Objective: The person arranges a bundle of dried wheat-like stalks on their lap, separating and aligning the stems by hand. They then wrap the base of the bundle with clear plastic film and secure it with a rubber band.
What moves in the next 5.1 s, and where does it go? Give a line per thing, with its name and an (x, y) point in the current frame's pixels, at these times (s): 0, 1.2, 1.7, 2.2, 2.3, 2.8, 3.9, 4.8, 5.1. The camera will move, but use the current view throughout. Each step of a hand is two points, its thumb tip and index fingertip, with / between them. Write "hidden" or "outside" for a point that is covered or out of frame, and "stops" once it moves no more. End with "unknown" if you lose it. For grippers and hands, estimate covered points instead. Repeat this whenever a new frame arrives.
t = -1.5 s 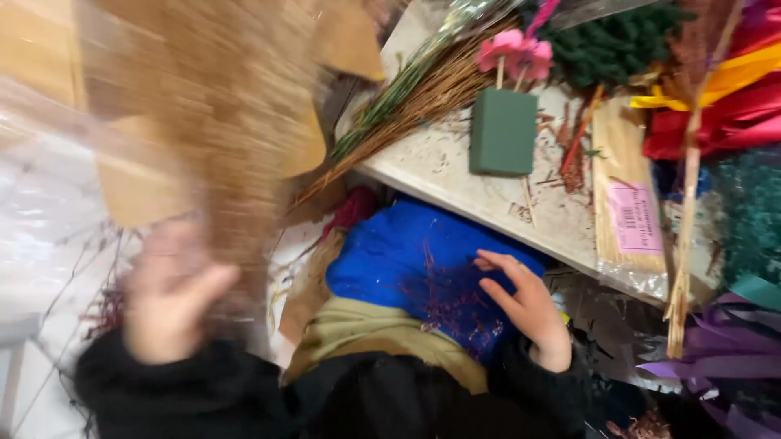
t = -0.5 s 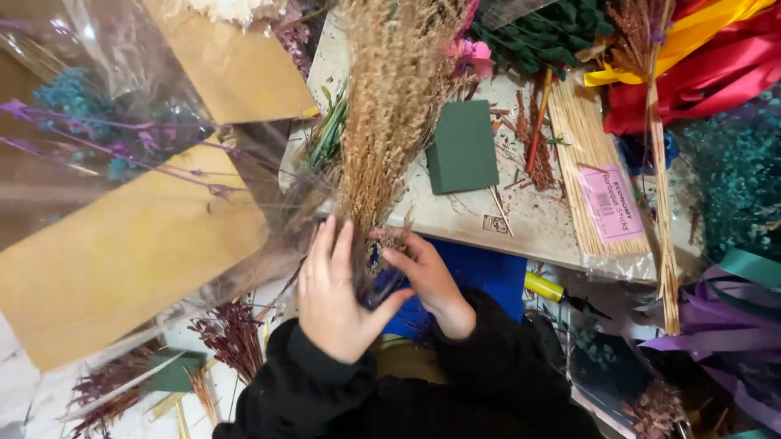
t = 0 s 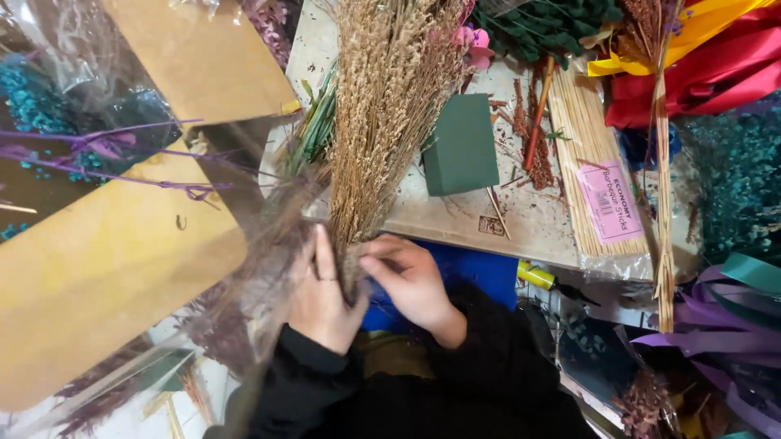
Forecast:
bundle of dried tan stalks: (384, 116) (378, 143) (377, 146) (370, 149) (371, 152) (394, 158) (408, 168) (414, 160) (410, 159)
long dried tan sprig: hidden hidden hidden hidden hidden (574, 122) (717, 261) (694, 153) (601, 121)
left hand: (371, 296)/(318, 225) (403, 365)/(403, 351) (369, 265)/(355, 260) (369, 278)/(372, 264) (369, 280)/(378, 265) (396, 296)/(396, 270) (424, 283)/(431, 263) (424, 286)/(426, 285) (407, 285)/(403, 277)
right hand: (366, 261)/(362, 250) (374, 266)/(373, 236) (396, 297)/(417, 252) (440, 278)/(502, 233) (465, 277)/(516, 238) (457, 233)/(463, 213) (561, 274)/(610, 224) (598, 256)/(640, 207) (715, 346)/outside

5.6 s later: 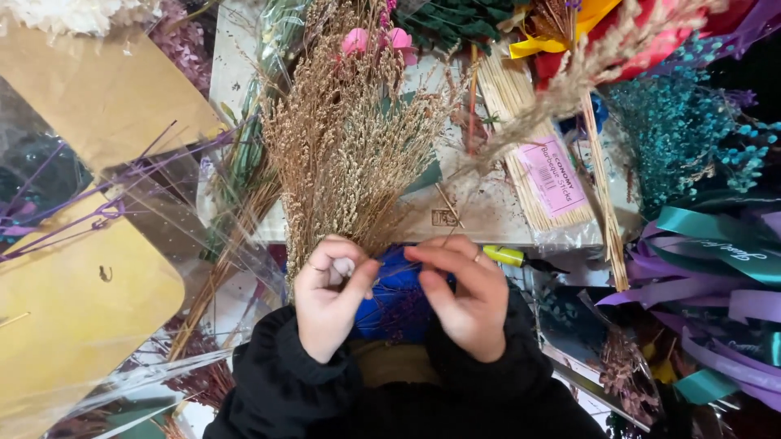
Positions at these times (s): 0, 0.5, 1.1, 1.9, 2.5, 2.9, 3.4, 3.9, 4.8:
bundle of dried tan stalks: (345, 152) (341, 153) (348, 151) (349, 150) (359, 143) (352, 135) stops
long dried tan sprig: (555, 98) (536, 109) (570, 105) (621, 183) (644, 210) (637, 112) (649, 109) (661, 95) (655, 134)
left hand: (376, 272)/(365, 263) (383, 269)/(374, 268) (394, 270)/(384, 271) (409, 268)/(399, 268) (405, 253)/(397, 253) (409, 253)/(421, 224) (426, 227)/(428, 215) (428, 225)/(415, 208) (434, 218)/(413, 207)
right hand: (417, 281)/(411, 254) (555, 210)/(605, 160) (446, 258)/(447, 244) (492, 243)/(512, 222) (549, 244)/(592, 192) (563, 169)/(646, 112) (566, 164)/(646, 109) (473, 204)/(543, 126) (588, 177)/(610, 147)

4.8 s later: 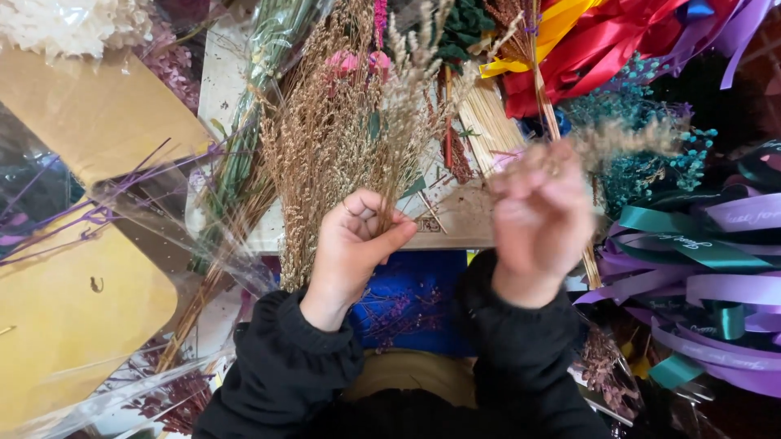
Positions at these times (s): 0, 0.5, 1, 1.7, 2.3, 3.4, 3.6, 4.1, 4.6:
long dried tan sprig: (604, 140) (588, 110) (590, 184) (441, 90) (471, 119) (412, 84) (405, 78) hidden hidden
left hand: (415, 227)/(395, 218) (415, 229)/(401, 212) (418, 224)/(407, 214) (414, 211)/(400, 196) (392, 254)/(383, 225) (318, 243)/(337, 238) (307, 243)/(328, 233) (298, 245)/(325, 235) (304, 250)/(332, 242)
right hand: (551, 181)/(568, 154) (485, 211)/(472, 210) (437, 214)/(426, 200) (493, 174)/(491, 170) (412, 204)/(412, 206) (377, 240)/(384, 238) (381, 240)/(390, 240) (411, 218)/(409, 200) (367, 209)/(378, 147)

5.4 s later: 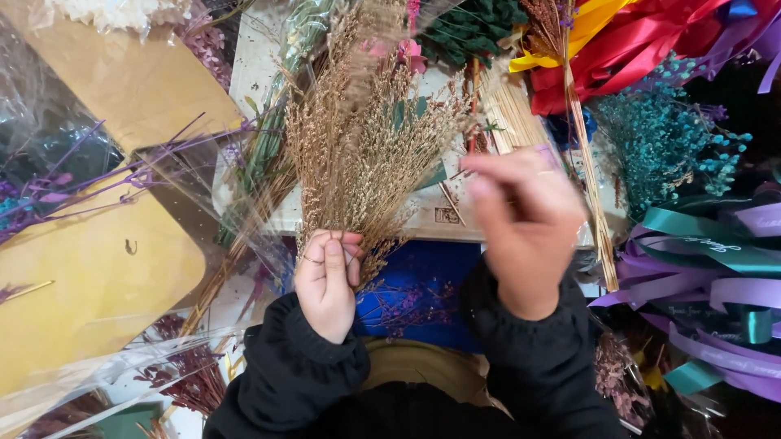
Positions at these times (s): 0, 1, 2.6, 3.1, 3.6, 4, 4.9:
left hand: (334, 243)/(357, 240) (354, 245)/(380, 244) (369, 250)/(378, 243) (347, 244)/(367, 240) (346, 248)/(364, 247) (359, 248)/(372, 243) (374, 257)/(373, 246)
right hand: (475, 176)/(469, 154) (514, 149)/(511, 120) (666, 195)/(669, 193) (693, 248)/(670, 243) (508, 167)/(483, 90) (519, 179)/(523, 169) (423, 208)/(404, 191)

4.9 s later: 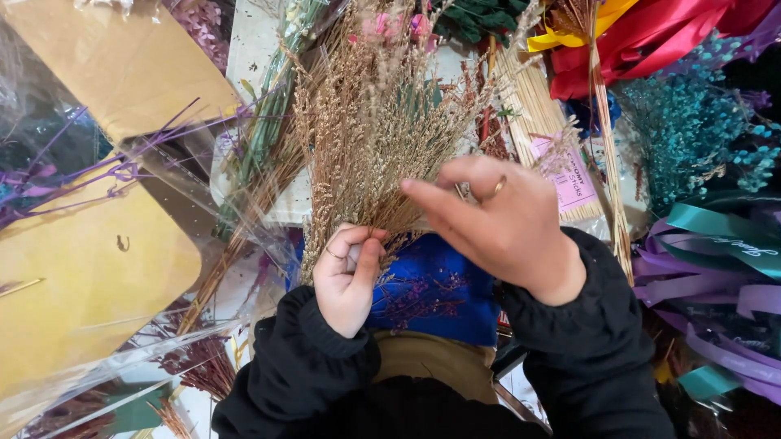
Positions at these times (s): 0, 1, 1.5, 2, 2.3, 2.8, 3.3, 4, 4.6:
bundle of dried tan stalks: (376, 134) (378, 137) (378, 137) (378, 137) (375, 138) (365, 141) (350, 163) (347, 172) (350, 189)
small dried tan sprig: hidden hidden (517, 212) (437, 299) (415, 310) (418, 308) (416, 301) (441, 289) (466, 259)
left hand: (376, 248)/(376, 235) (379, 238)/(388, 232) (368, 238)/(382, 233) (394, 247)/(398, 223) (396, 257)/(397, 238) (360, 242)/(344, 229) (340, 281)/(325, 258) (319, 312)/(324, 277) (303, 308)/(306, 294)
right hand: (429, 199)/(408, 182) (412, 192)/(417, 186) (579, 152)/(574, 137) (516, 240)/(491, 230) (424, 246)/(402, 202) (432, 248)/(418, 199) (432, 248)/(430, 196) (359, 312)/(346, 281) (365, 299)/(356, 267)

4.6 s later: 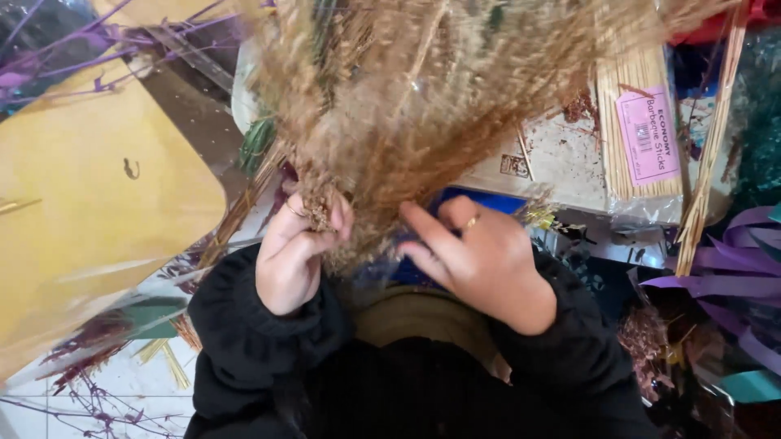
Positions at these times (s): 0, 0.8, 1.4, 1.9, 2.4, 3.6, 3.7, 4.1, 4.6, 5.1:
bundle of dried tan stalks: (409, 110) (429, 104) (453, 102) (458, 98) (478, 103) (515, 99) (509, 99) (517, 97) (521, 91) (522, 87)
small dried tan sprig: (537, 216) (502, 212) hidden hidden (478, 232) (545, 208) (570, 184) (610, 186) (589, 175) (589, 185)
left hand: (337, 242)/(342, 227) (362, 220)/(367, 207) (343, 225)/(346, 213) (357, 229)/(364, 216) (403, 201)/(388, 158) (434, 232)/(434, 225) (435, 230)/(433, 224) (440, 226)/(439, 221) (438, 222)/(437, 212) (439, 223)/(437, 213)
right hand: (408, 243)/(402, 205) (395, 248)/(388, 223) (410, 208)/(407, 200) (402, 206)/(416, 198) (417, 248)/(427, 244) (462, 215)/(474, 214) (496, 198)/(508, 198) (468, 238)/(445, 220) (461, 218)/(449, 212) (456, 210)/(459, 211)

